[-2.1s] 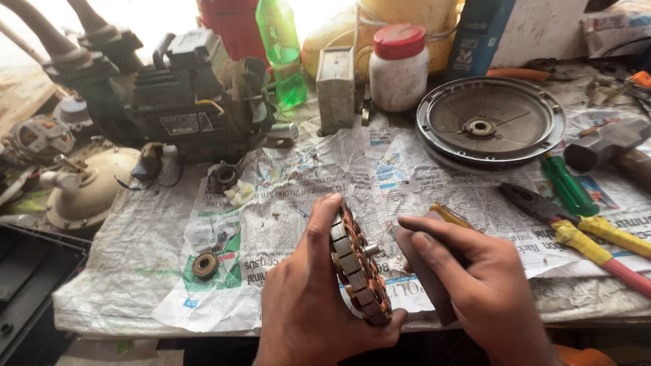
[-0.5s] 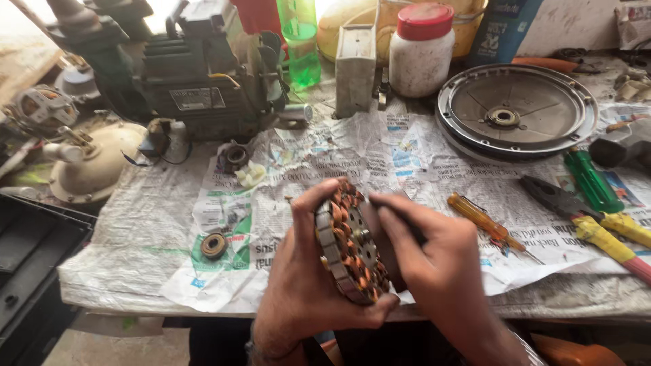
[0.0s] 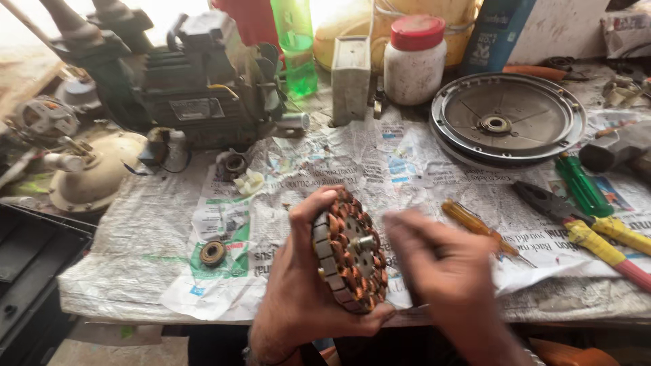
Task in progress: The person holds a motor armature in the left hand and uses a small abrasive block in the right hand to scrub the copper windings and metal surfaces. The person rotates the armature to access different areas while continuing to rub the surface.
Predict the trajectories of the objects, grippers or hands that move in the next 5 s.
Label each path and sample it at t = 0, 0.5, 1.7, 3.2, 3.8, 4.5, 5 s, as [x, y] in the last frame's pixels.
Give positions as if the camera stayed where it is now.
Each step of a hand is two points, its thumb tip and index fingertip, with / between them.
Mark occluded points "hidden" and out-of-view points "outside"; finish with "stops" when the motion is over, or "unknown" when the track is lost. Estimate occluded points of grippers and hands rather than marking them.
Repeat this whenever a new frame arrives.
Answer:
round motor armature with copper windings: [350, 252] [347, 251] [337, 248] stops
dark brown abrasive sandpaper piece: [405, 259] [383, 236] [371, 242] [369, 239] [364, 245] stops
left hand: [389, 314]/[326, 192] [394, 330]/[325, 187] [375, 290]/[320, 193] [373, 296]/[315, 198] [351, 277]/[321, 191] [351, 274]/[317, 191] [350, 283]/[324, 195]
right hand: [393, 230]/[387, 214] [371, 226]/[364, 206] [359, 233]/[352, 221] [354, 230]/[349, 215] [355, 238]/[351, 225] [348, 241]/[342, 225] [358, 237]/[352, 218]

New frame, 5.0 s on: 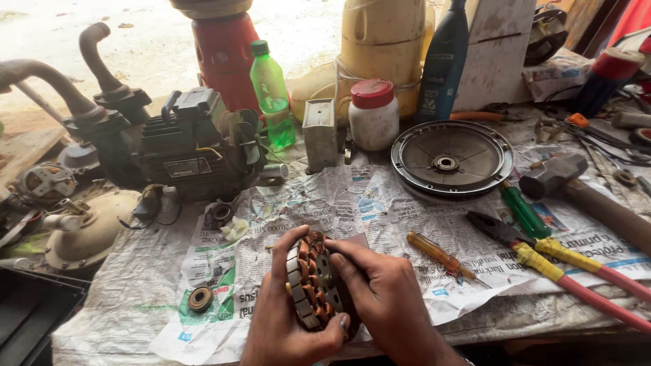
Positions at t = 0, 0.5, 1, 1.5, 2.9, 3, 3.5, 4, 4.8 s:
dark brown abrasive sandpaper piece: [349, 277] [352, 278] [359, 285] [368, 289] [376, 284] [373, 283] [355, 281] stops
left hand: [335, 318]/[303, 227] [338, 317]/[305, 224] [342, 318]/[305, 223] [339, 320]/[308, 225] outside/[309, 229] outside/[308, 234] [376, 364]/[300, 224] [371, 360]/[300, 227] [371, 355]/[301, 229]
right hand: [341, 267]/[335, 249] [343, 271]/[333, 253] [339, 274]/[329, 248] [347, 274]/[340, 250] [373, 268]/[362, 250] [366, 267]/[352, 249] [346, 258]/[340, 244] [341, 266]/[334, 244] [343, 267]/[335, 246]

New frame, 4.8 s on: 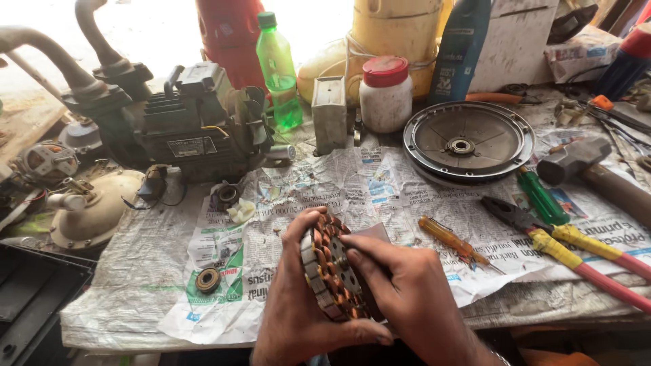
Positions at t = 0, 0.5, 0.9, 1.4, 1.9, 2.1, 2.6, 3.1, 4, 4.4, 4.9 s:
round motor armature with copper windings: [335, 268] [334, 268] [333, 270] [332, 270] [332, 267] [335, 269] [334, 267] [338, 265] [328, 263] [329, 264] [319, 265]
dark brown abrasive sandpaper piece: [369, 268] [369, 265] [371, 274] [366, 265] [367, 260] [373, 267] [368, 254] [391, 258] [364, 253] [369, 268] [361, 263]
left hand: [383, 341]/[310, 211] [386, 339]/[311, 209] [384, 339]/[312, 211] [379, 333]/[311, 217] [381, 326]/[309, 212] [380, 326]/[315, 215] [376, 326]/[309, 212] [386, 328]/[315, 212] [366, 303]/[314, 206] [363, 306]/[314, 209] [348, 308]/[303, 209]
right hand: [354, 252]/[345, 230] [356, 250]/[350, 233] [354, 260]/[345, 235] [350, 255]/[342, 236] [353, 252]/[347, 230] [354, 254]/[344, 232] [355, 247]/[346, 232] [375, 238]/[363, 220] [350, 248]/[344, 229] [348, 252]/[339, 233] [341, 250]/[336, 234]

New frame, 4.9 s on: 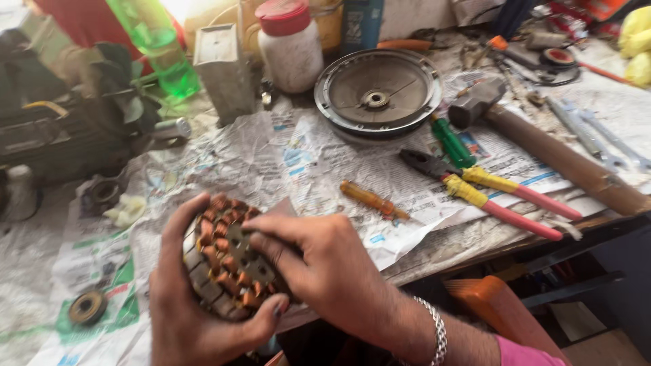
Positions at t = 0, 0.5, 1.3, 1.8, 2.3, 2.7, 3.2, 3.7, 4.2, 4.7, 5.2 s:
round motor armature with copper windings: [232, 258] [230, 259] [234, 258] [237, 257] [240, 255] [241, 253] [243, 250] [243, 250] [246, 249] [242, 236] [244, 242]
dark brown abrasive sandpaper piece: [280, 247] [279, 245] [286, 242] [284, 245] [285, 241] [294, 247] [296, 245] [293, 246] [304, 247] [371, 229] [370, 228]
left hand: [274, 297]/[201, 197] [273, 298]/[197, 201] [282, 297]/[200, 195] [284, 297]/[203, 194] [284, 297]/[207, 193] [284, 292]/[211, 194] [287, 290]/[214, 191] [288, 287]/[213, 185] [287, 286]/[216, 188] [288, 263]/[173, 178] [305, 276]/[197, 184]
right hand: [253, 237]/[246, 219] [255, 241]/[245, 222] [258, 235]/[248, 219] [263, 229]/[254, 215] [261, 232]/[249, 217] [268, 234]/[255, 214] [274, 234]/[261, 214] [265, 232]/[250, 209] [277, 234]/[264, 214] [362, 211]/[350, 192] [364, 206]/[351, 187]

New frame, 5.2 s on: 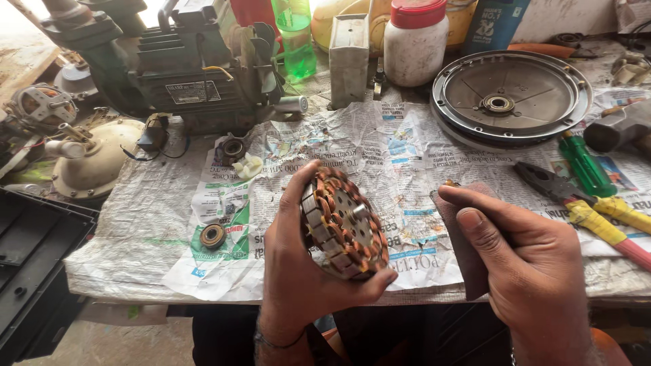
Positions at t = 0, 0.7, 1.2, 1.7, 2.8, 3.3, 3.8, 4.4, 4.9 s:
dark brown abrasive sandpaper piece: [465, 242] [394, 227] [395, 233] [389, 226] [383, 216] [397, 234] [392, 223] [395, 230] [383, 218]
left hand: [393, 270]/[314, 163] [383, 273]/[321, 162] [386, 274]/[332, 162] [384, 271]/[329, 163] [382, 268]/[327, 160] [383, 269]/[331, 158] [380, 270]/[331, 162] [381, 268]/[335, 158] [379, 266]/[330, 162]
right hand: [464, 218]/[452, 195] [376, 215]/[370, 192] [372, 217]/[362, 190] [374, 211]/[367, 186] [373, 211]/[364, 186] [375, 212]/[367, 187] [375, 209]/[367, 184] [378, 215]/[368, 187] [374, 218]/[367, 193]

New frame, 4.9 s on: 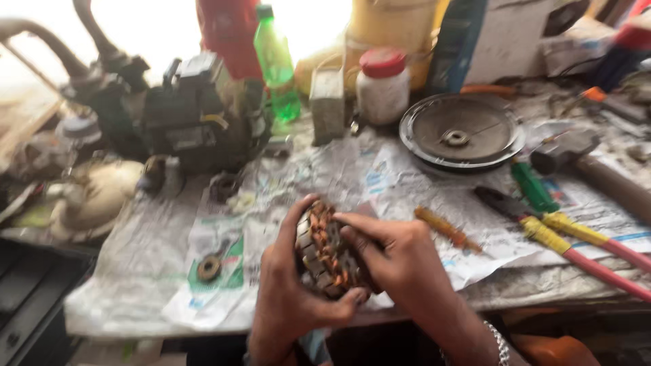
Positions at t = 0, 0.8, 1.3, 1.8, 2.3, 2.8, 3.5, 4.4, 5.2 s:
round motor armature with copper windings: [328, 251] [328, 252] [328, 253] [327, 256] [331, 255] [332, 254] [333, 250] [336, 252] [340, 244]
dark brown abrasive sandpaper piece: [363, 246] [372, 259] [366, 252] [361, 249] [372, 263] [366, 247] [375, 254] [410, 251] [435, 236]
left hand: [361, 290]/[312, 197] [358, 289]/[311, 198] [355, 293]/[310, 197] [355, 292]/[309, 199] [363, 295]/[315, 196] [362, 294]/[317, 198] [368, 289]/[317, 191] [370, 299]/[307, 194] [382, 296]/[308, 197]
right hand: [355, 246]/[347, 224] [352, 241]/[343, 221] [352, 240]/[344, 220] [350, 241]/[343, 222] [356, 242]/[346, 218] [355, 234]/[346, 216] [360, 232]/[351, 212] [404, 223]/[392, 209] [439, 207]/[408, 202]

